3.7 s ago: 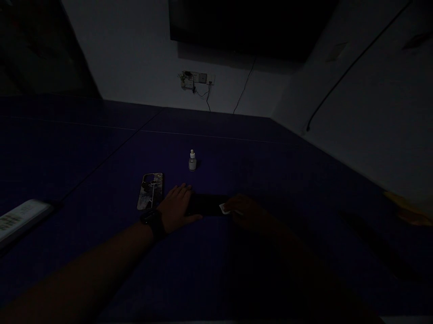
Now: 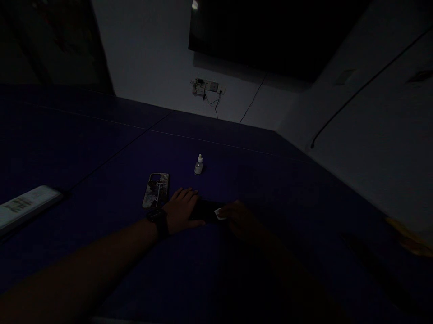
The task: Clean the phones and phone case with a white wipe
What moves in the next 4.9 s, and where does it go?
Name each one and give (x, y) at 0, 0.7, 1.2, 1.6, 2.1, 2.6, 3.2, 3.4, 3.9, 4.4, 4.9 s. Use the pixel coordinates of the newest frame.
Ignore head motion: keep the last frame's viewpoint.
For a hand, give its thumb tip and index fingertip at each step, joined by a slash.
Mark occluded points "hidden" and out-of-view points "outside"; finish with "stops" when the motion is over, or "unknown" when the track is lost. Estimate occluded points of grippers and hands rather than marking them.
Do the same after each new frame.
black smartphone: (209, 212) (208, 211) (207, 211) (205, 210) (203, 211) (203, 211) (199, 210) stops
white wipe: (220, 214) (218, 209) (220, 207) (216, 213) (213, 209) (213, 208) (207, 213) (205, 210) (206, 206) stops
right hand: (231, 222)/(218, 218) (229, 218)/(216, 212) (229, 214)/(216, 209) (226, 219)/(213, 218) (223, 216)/(210, 213) (222, 215)/(210, 213) (215, 217)/(204, 217) (213, 216)/(202, 215) (215, 214)/(203, 212) (213, 214)/(200, 211) (211, 214)/(199, 212)

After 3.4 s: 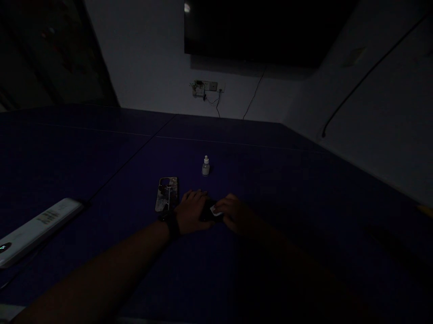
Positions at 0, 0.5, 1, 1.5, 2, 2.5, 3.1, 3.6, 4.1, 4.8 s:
black smartphone: (209, 212) (210, 211) (208, 212) (208, 213) (206, 211) (205, 212) (208, 214) (221, 212) stops
white wipe: (216, 211) (217, 207) (214, 207) (214, 208) (212, 214) (208, 215) (207, 208) (237, 199) (250, 201) (249, 202)
right hand: (225, 216)/(213, 216) (226, 214)/(214, 213) (224, 214)/(210, 212) (222, 214)/(210, 213) (219, 217)/(208, 218) (217, 216)/(204, 219) (215, 214)/(201, 213) (249, 205)/(232, 203) (259, 205)/(246, 202) (257, 209)/(245, 203)

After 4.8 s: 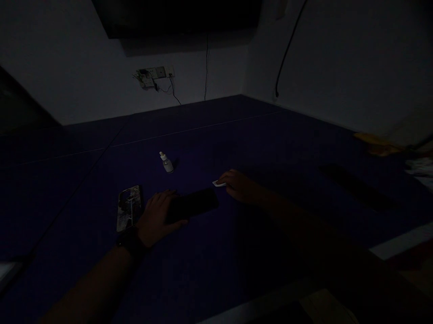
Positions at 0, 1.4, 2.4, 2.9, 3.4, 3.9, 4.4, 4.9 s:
black smartphone: (191, 205) (202, 198) (201, 221) (199, 223) (199, 222) (199, 222) (199, 223) (204, 219)
white wipe: (219, 184) (221, 175) (203, 203) (204, 210) (207, 215) (205, 213) (206, 213) (204, 191)
left hand: (186, 220)/(181, 198) (200, 214)/(201, 191) (211, 236)/(199, 198) (213, 239)/(200, 199) (213, 239)/(201, 199) (213, 240)/(200, 200) (213, 241)/(200, 200) (217, 244)/(204, 201)
right hand: (227, 187)/(214, 187) (228, 177)/(214, 176) (223, 207)/(200, 210) (225, 214)/(202, 218) (226, 219)/(204, 224) (226, 218)/(202, 223) (226, 218)/(204, 222) (223, 198)/(202, 194)

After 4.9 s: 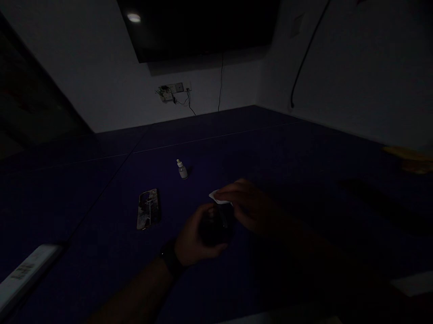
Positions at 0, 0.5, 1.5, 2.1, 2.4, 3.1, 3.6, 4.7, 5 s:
white wipe: (218, 197) (216, 196) (217, 196) (214, 197) (217, 219) (217, 194) (217, 204) (217, 234) (214, 216)
left hand: (228, 250)/(217, 208) (226, 230)/(222, 219) (228, 264)/(225, 220) (227, 263)/(224, 220) (226, 261)/(224, 218) (226, 266)/(225, 219) (225, 266)/(223, 218) (223, 257)/(222, 219) unknown
right hand: (235, 205)/(216, 200) (231, 204)/(212, 198) (231, 204)/(213, 200) (231, 208)/(211, 203) (234, 222)/(214, 223) (232, 204)/(211, 197) (233, 213)/(211, 210) (239, 238)/(217, 244) (235, 224)/(212, 223)

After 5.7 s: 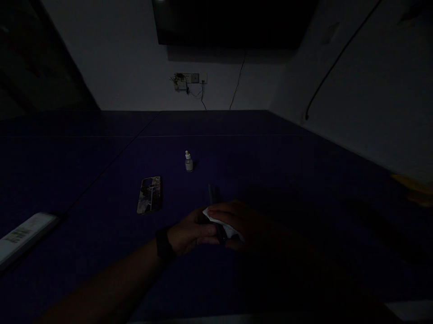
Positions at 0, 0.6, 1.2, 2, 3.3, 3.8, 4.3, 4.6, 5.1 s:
white wipe: (223, 224) (239, 216) (241, 219) (227, 211) (226, 207) (225, 207) (225, 218) (224, 202) (227, 201)
left hand: (216, 230)/(223, 213) (224, 253)/(213, 197) (226, 240)/(224, 204) (226, 249)/(223, 210) (226, 253)/(222, 211) stops
right hand: (226, 241)/(208, 217) (229, 239)/(221, 200) (229, 246)/(228, 201) (238, 228)/(222, 204) (244, 218)/(225, 211) (238, 217)/(220, 203) (243, 232)/(225, 221) (238, 213)/(219, 200) (239, 215)/(219, 199)

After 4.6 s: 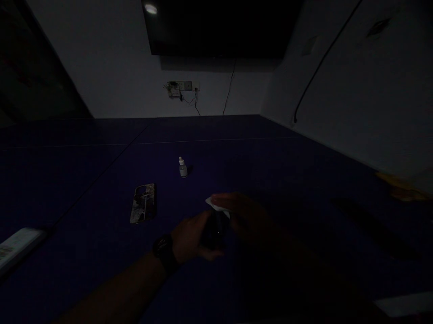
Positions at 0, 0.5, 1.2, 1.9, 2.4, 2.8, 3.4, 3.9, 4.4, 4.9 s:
white wipe: (217, 207) (220, 206) (227, 212) (226, 211) (229, 215) (229, 216) (224, 214) (222, 217) (220, 211) (221, 211)

